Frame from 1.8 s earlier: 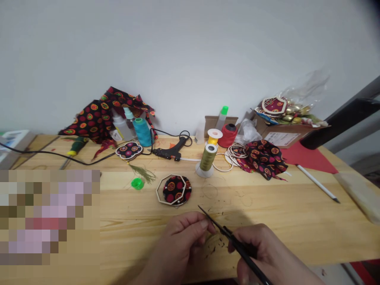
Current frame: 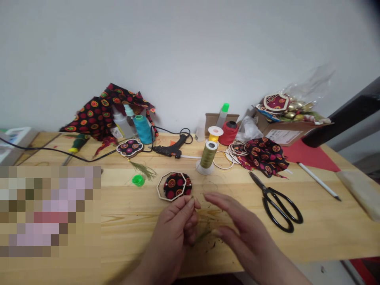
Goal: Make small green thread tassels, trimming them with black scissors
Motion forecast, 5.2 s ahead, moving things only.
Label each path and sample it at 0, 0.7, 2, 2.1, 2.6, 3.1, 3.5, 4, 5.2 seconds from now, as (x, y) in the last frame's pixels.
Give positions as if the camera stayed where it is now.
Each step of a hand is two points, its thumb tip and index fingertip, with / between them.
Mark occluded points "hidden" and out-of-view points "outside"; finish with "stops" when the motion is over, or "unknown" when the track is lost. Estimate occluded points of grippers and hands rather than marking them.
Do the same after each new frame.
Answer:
green thread tassel: (199, 237) (198, 236) (200, 220) (200, 220) (198, 216) (206, 215) (208, 220) (205, 221) (210, 217)
left hand: (199, 198)/(198, 208) (196, 196)/(195, 205) (203, 200)/(213, 211) (202, 200)/(213, 211) (203, 201)/(211, 211) (208, 209)/(212, 233) (218, 214)/(214, 239) (210, 208)/(216, 228) (216, 214)/(221, 233)
right hand: (220, 222)/(209, 197) (207, 219)/(205, 229) (210, 223)/(204, 228) (211, 223)/(204, 229) (211, 227)/(206, 226) (211, 209)/(208, 206) (211, 220)/(209, 215) (207, 206)/(215, 215) (215, 207)/(216, 216)

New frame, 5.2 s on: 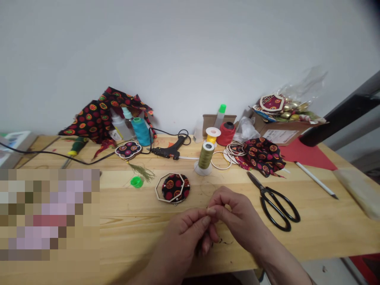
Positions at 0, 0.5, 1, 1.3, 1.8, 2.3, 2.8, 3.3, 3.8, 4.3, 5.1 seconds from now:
green thread tassel: (207, 218) (203, 208) (195, 210) (194, 208) (193, 200) (188, 196) (191, 198) (203, 219) (207, 216) (207, 219) (196, 240)
left hand: (212, 214)/(218, 233) (203, 206)/(212, 209) (194, 201)/(198, 195) (193, 200)/(198, 201) (175, 187)/(177, 189) (166, 185)/(166, 190) (153, 189)/(159, 190) (192, 196)/(204, 192) (208, 209)/(213, 230) (211, 215)/(211, 231) (203, 207)/(209, 216)
right hand: (212, 207)/(213, 216) (213, 195)/(203, 183) (195, 213)/(185, 198) (195, 208)/(187, 211) (208, 201)/(205, 208) (214, 192)/(214, 201) (216, 193)/(215, 202) (211, 210)/(211, 221) (210, 212)/(212, 230) (211, 211)/(210, 218) (266, 200)/(267, 195)

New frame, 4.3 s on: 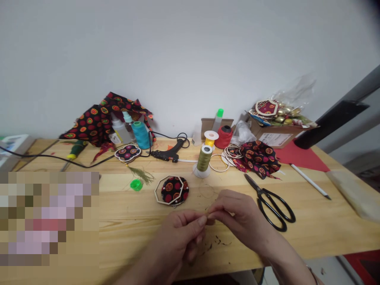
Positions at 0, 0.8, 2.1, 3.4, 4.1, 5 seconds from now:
black scissors: (265, 198) (262, 197) (233, 236) (227, 236) (266, 204) (267, 202)
green thread tassel: (206, 220) (195, 241) (197, 239) (199, 238) (198, 241) (193, 246)
left hand: (209, 216)/(210, 232) (202, 209)/(208, 218) (207, 212)/(212, 224) (208, 214)/(216, 223) (200, 210)/(205, 220) (191, 205)/(196, 207)
right hand: (209, 212)/(209, 219) (263, 201)/(263, 197) (241, 271)/(230, 255) (237, 255)/(234, 261) (268, 208)/(271, 212) (211, 211)/(209, 217)

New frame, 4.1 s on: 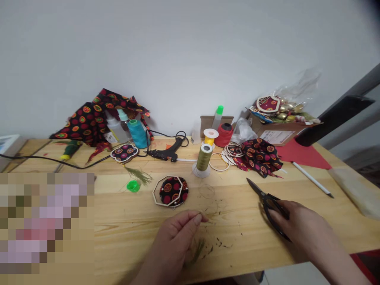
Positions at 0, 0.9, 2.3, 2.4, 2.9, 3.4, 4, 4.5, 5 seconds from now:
green thread tassel: (198, 245) (193, 251) (198, 217) (198, 216) (199, 216) (198, 218) (209, 226) (210, 229) (208, 217)
left hand: (200, 213)/(206, 222) (191, 207)/(196, 209) (208, 189)/(208, 187) (208, 190)/(208, 188) (206, 187)/(207, 190) (206, 190)/(208, 195) (216, 203)/(219, 215) (217, 204)/(214, 220) (213, 197)/(203, 217)
right hand: (270, 208)/(273, 211) (211, 212)/(209, 219) (201, 195)/(198, 201) (200, 195)/(197, 201) (200, 196)/(201, 202) (212, 196)/(206, 181) (211, 210)/(203, 205) (213, 210)/(209, 208) (210, 205)/(209, 204)

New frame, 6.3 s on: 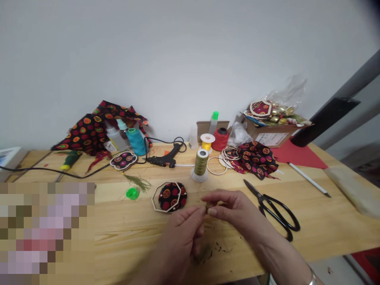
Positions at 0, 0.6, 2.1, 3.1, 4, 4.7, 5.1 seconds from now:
green thread tassel: (205, 217) (204, 221) (204, 222) (189, 228) (193, 212) (191, 208) (191, 208)
left hand: (209, 204)/(202, 227) (207, 206)/(206, 212) (209, 209)/(209, 220) (194, 199)/(194, 209) (196, 196)/(200, 206) (195, 195)/(197, 206) (195, 197)/(196, 207)
right hand: (207, 211)/(202, 200) (208, 203)/(211, 213) (212, 205)/(213, 213) (224, 225)/(226, 235) (209, 213)/(201, 218) (206, 219)/(199, 227) (206, 218)/(200, 227)

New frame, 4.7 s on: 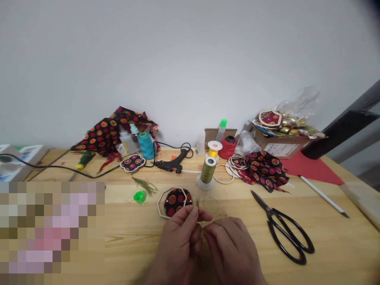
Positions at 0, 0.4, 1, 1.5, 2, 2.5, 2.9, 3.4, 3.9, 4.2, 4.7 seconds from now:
green thread tassel: (198, 217) (198, 217) (198, 218) (207, 223) (209, 222) (208, 222) (212, 230) (211, 230) (217, 233) (216, 234) (201, 217)
left hand: (203, 205)/(204, 216) (203, 207)/(203, 217) (202, 208)/(200, 220) (210, 214)/(212, 226) (211, 216)/(210, 236) (211, 216)/(208, 232) (213, 218)/(212, 236) (213, 220)/(217, 236) (221, 223)/(221, 231) (218, 224)/(219, 233) (201, 200)/(206, 204)
right hand: (213, 230)/(206, 239) (213, 229)/(206, 239) (214, 228)/(207, 227) (214, 216)/(210, 222) (219, 210)/(219, 221) (224, 205)/(218, 209) (210, 227)/(206, 215) (211, 216)/(217, 225) (214, 217)/(219, 223) (211, 219)/(214, 224) (209, 201)/(197, 188)

